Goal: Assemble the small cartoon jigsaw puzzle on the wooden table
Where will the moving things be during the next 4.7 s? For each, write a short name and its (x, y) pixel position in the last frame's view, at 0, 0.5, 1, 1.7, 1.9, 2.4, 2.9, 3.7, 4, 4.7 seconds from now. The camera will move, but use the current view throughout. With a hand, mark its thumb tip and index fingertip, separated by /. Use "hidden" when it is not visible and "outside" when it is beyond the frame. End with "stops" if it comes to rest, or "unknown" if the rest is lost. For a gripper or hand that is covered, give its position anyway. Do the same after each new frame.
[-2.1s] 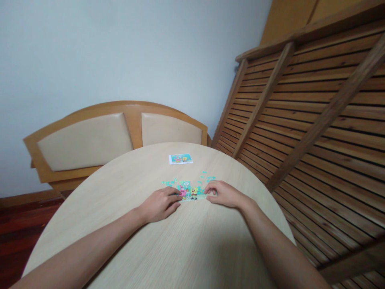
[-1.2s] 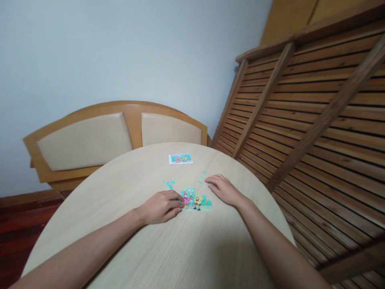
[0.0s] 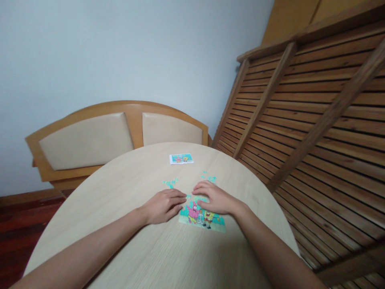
small turquoise puzzle piece: hidden hidden hidden (195, 187) (194, 187) (193, 190) (188, 193) (187, 196) stops
right hand: (197, 204)/(191, 196) (194, 206)/(188, 195) (201, 189)/(196, 182) (196, 189)/(193, 183) (194, 189)/(193, 187) (193, 192)/(192, 190) (190, 195)/(187, 194) (189, 195)/(188, 195) (211, 178)/(206, 175) (205, 182)/(200, 175)

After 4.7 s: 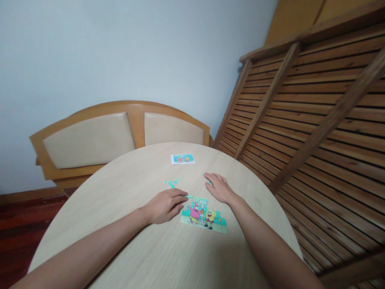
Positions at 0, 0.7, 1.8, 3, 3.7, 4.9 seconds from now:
small turquoise puzzle piece: (206, 175) (207, 193) (209, 194) (210, 198) stops
left hand: (183, 206)/(191, 202) (187, 225)/(201, 218) (187, 228)/(199, 219) stops
right hand: (206, 183)/(202, 176) (209, 190)/(204, 191) (210, 197)/(209, 193) (209, 203)/(210, 198) (212, 201)/(209, 198) (211, 199)/(208, 201)

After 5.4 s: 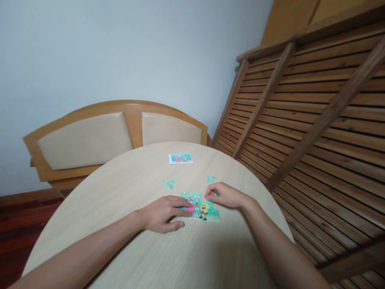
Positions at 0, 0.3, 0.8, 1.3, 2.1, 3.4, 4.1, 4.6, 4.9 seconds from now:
small turquoise puzzle piece: hidden hidden hidden (211, 187) (205, 189) (204, 191) (202, 195) stops
right hand: (207, 199)/(205, 200) (208, 199)/(205, 200) (208, 197)/(207, 197) (217, 188)/(217, 188) (207, 189)/(204, 188) (204, 193)/(204, 190) (202, 198)/(201, 198) stops

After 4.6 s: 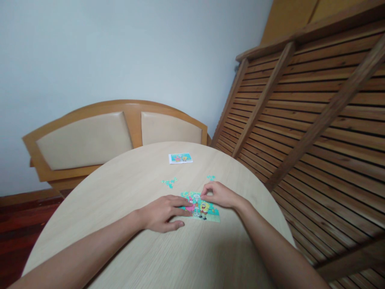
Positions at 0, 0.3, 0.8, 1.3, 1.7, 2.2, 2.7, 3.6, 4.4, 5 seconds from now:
partly assembled cartoon jigsaw puzzle: (199, 208) (199, 208) (199, 208) (199, 208) (199, 208) (199, 208) (199, 208) (198, 208) (197, 215) (195, 215)
left hand: (183, 227)/(195, 217) (183, 227)/(195, 217) (183, 227)/(195, 217) (182, 227)/(195, 217) (183, 227)/(195, 217) (183, 227)/(195, 217) (183, 227)/(195, 216) (181, 207)/(190, 202) (179, 200)/(183, 201) (180, 201)/(184, 200)
right hand: (201, 198)/(202, 199) (201, 199)/(202, 199) (203, 198)/(202, 199) (207, 197)/(204, 198) (205, 200)/(204, 199) (205, 200)/(204, 200) (204, 200)/(204, 200) (195, 211)/(192, 195) (196, 218)/(190, 201) (194, 219)/(189, 201)

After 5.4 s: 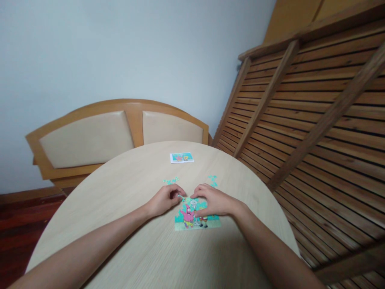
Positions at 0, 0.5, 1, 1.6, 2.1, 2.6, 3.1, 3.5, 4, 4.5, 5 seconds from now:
left hand: (181, 199)/(185, 197) (179, 197)/(183, 197) (179, 196)/(181, 197) (178, 195)/(179, 196) (175, 201)/(178, 196) (175, 202)/(179, 196) (176, 202)/(179, 197) (176, 201)/(180, 197) (173, 200)/(179, 196) (171, 199)/(176, 195) (173, 202)/(175, 204)
right hand: (195, 219)/(190, 201) (193, 219)/(190, 201) (192, 219)/(189, 201) (184, 201)/(183, 195) (181, 200)/(179, 199) (180, 196)/(178, 198) (181, 195)/(178, 198) (181, 195)/(179, 198) (181, 195)/(179, 199) (179, 196)/(178, 197) (178, 200)/(178, 199)

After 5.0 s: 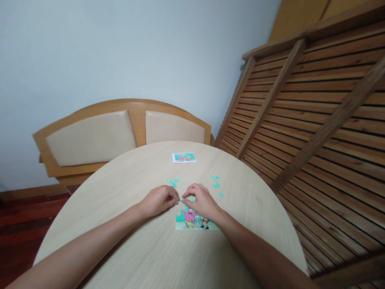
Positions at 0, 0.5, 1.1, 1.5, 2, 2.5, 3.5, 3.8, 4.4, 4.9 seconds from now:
small turquoise puzzle piece: hidden hidden (177, 180) (177, 180) (177, 180) (186, 187) (197, 190) (198, 190) (191, 194) (186, 197)
left hand: (177, 202)/(179, 204) (176, 197)/(179, 200) (167, 182)/(169, 180) (167, 182)/(169, 182) (167, 182)/(168, 182) (172, 188)/(174, 185) (178, 204)/(182, 206) stops
right hand: (182, 200)/(182, 199) (182, 199)/(182, 198) (209, 184)/(207, 184) (200, 186)/(196, 184) (180, 183)/(178, 177) (196, 188)/(191, 190) (198, 193)/(199, 190) (198, 192)/(200, 190) (190, 192)/(191, 192) (187, 198)/(186, 198)

